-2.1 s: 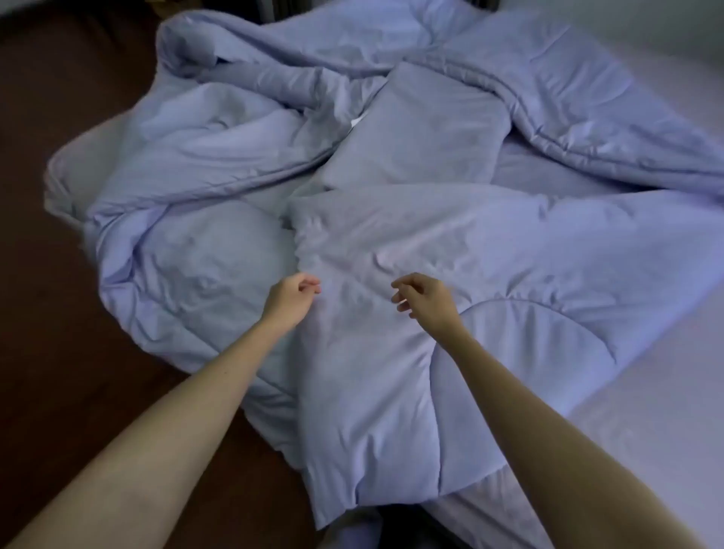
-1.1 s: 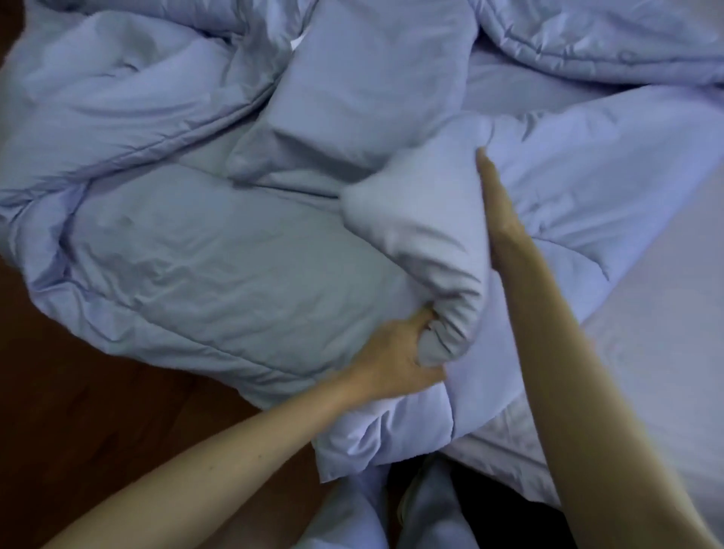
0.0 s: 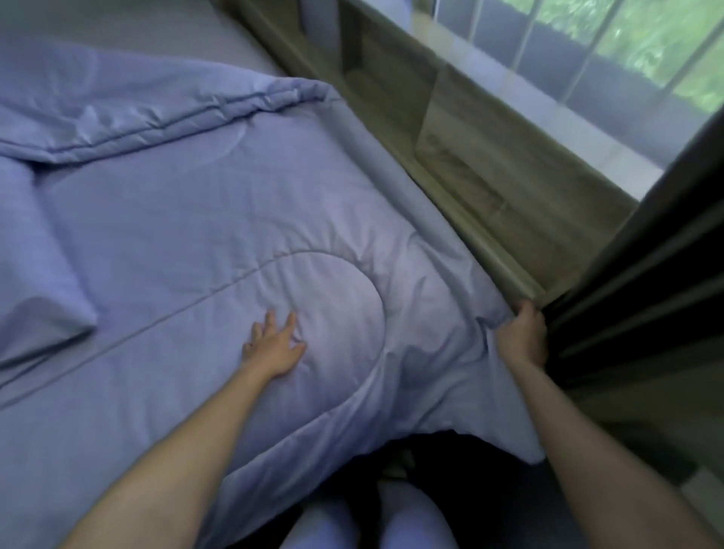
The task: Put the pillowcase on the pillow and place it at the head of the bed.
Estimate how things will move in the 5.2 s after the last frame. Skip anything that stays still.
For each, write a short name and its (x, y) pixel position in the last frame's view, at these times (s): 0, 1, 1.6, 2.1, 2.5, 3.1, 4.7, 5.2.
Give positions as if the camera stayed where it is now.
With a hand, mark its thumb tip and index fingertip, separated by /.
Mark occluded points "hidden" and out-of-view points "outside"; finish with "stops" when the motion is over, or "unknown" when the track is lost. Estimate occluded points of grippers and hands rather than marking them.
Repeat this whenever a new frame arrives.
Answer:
lavender quilted comforter: (215, 260) outside outside outside outside outside outside outside

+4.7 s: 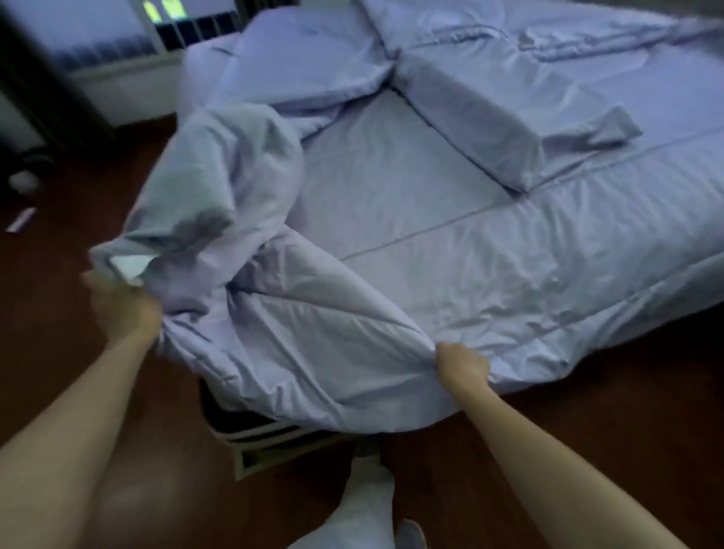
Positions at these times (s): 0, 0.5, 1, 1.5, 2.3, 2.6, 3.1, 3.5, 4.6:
lavender quilted comforter: (419, 215) (398, 235) (374, 259) (276, 188) (276, 188) (276, 188) (276, 188) (276, 188) (324, 135)

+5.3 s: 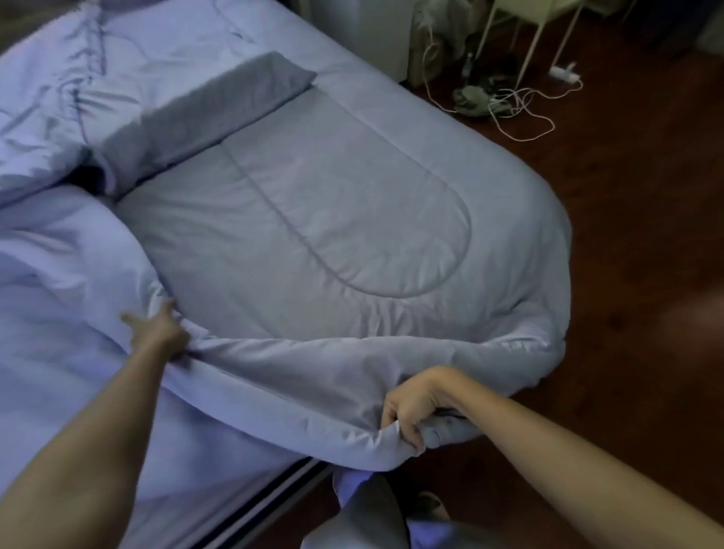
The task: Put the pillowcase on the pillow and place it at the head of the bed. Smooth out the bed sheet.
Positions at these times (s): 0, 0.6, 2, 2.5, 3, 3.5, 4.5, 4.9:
lavender quilted comforter: (271, 238) (223, 298) (180, 293) (153, 342) (154, 390) outside stops
left hand: (179, 330)/(169, 310) outside (4, 516)/(17, 478) outside outside unknown
right hand: (422, 450)/(394, 456) (362, 487)/(355, 483) (232, 484)/(240, 429) outside outside outside unknown

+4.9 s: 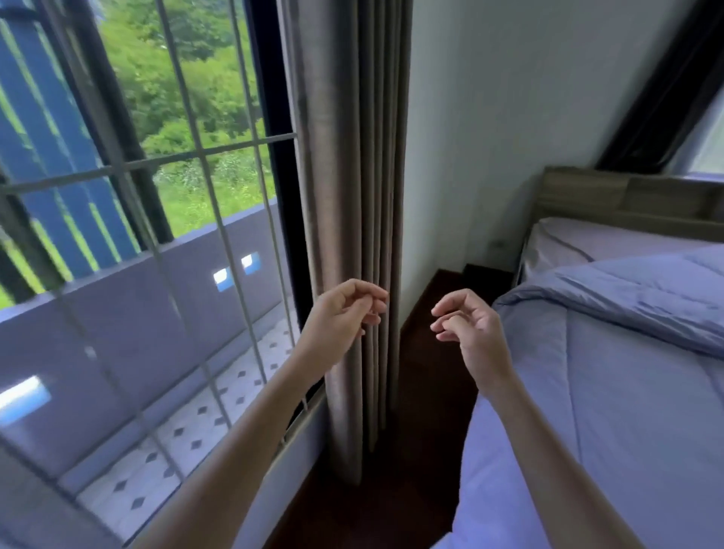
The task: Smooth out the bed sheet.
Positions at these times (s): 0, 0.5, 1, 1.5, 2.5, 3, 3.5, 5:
lavender quilted comforter: (622, 396) (622, 396) (622, 396) (622, 396) (622, 396) (701, 356) (659, 288) (625, 228)
left hand: (366, 296)/(386, 297) (413, 237)/(424, 236) (535, 218)/(546, 217) (566, 214)/(573, 213) (613, 310)/(643, 321) (660, 312)/(670, 323) (684, 252)/(696, 258) (550, 220)/(566, 220)
right hand: (448, 324)/(436, 315) (480, 284)/(474, 270) (593, 235)/(591, 223) (628, 229)/(625, 218) (635, 308)/(636, 301) (592, 278)/(603, 301) (537, 249)/(544, 257) (559, 234)/(573, 237)

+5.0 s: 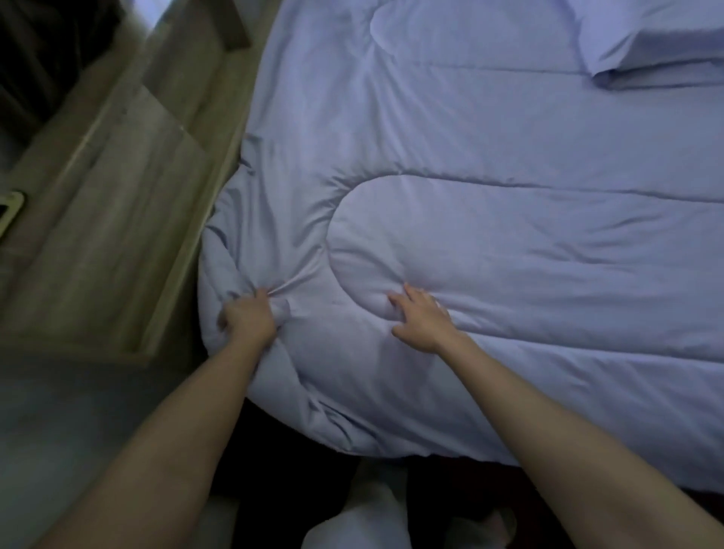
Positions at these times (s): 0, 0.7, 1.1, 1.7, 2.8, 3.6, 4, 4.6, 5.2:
lavender quilted comforter: (475, 192) (471, 188) (478, 191) (474, 217) stops
left hand: (265, 331)/(256, 289) (240, 298)/(215, 292) (238, 290)/(227, 298) (428, 312)/(418, 288) (432, 316)/(434, 292) (487, 252)/(468, 234) outside (573, 347)/(531, 315) outside
right hand: (393, 329)/(390, 293) (398, 338)/(388, 295) (401, 341)/(389, 298) (477, 345)/(486, 318) (537, 329)/(553, 308) (596, 261)/(593, 234) outside (709, 404)/(704, 372) outside

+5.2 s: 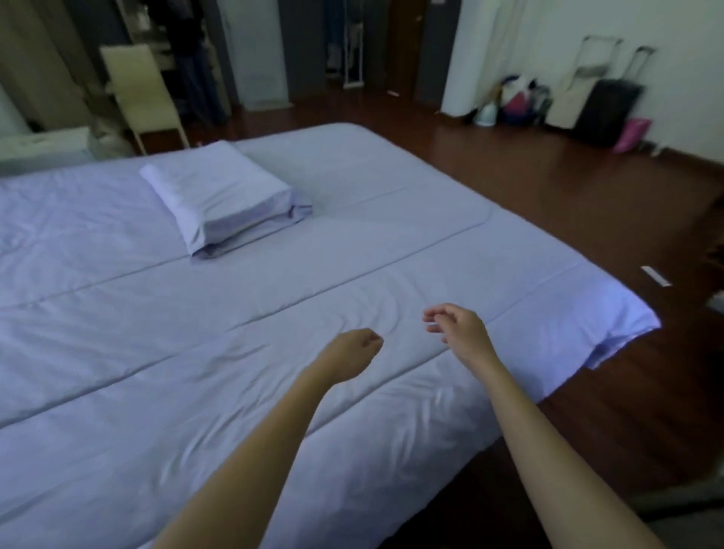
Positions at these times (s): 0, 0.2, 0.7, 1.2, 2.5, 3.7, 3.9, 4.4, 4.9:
left hand: (379, 343)/(380, 344) (432, 264)/(449, 266) (537, 197)/(560, 201) (511, 179)/(526, 179) (516, 256)/(511, 255) (579, 290)/(555, 285) (575, 282)/(549, 284) (652, 135)/(652, 131) (573, 141)/(571, 138)
right hand: (439, 319)/(425, 318) (512, 252)/(496, 251) (666, 202)/(651, 197) (610, 179)/(591, 181) (534, 251)/(520, 244) (612, 283)/(601, 275) (609, 259)/(597, 262) (680, 132)/(671, 131) (608, 119)/(601, 119)

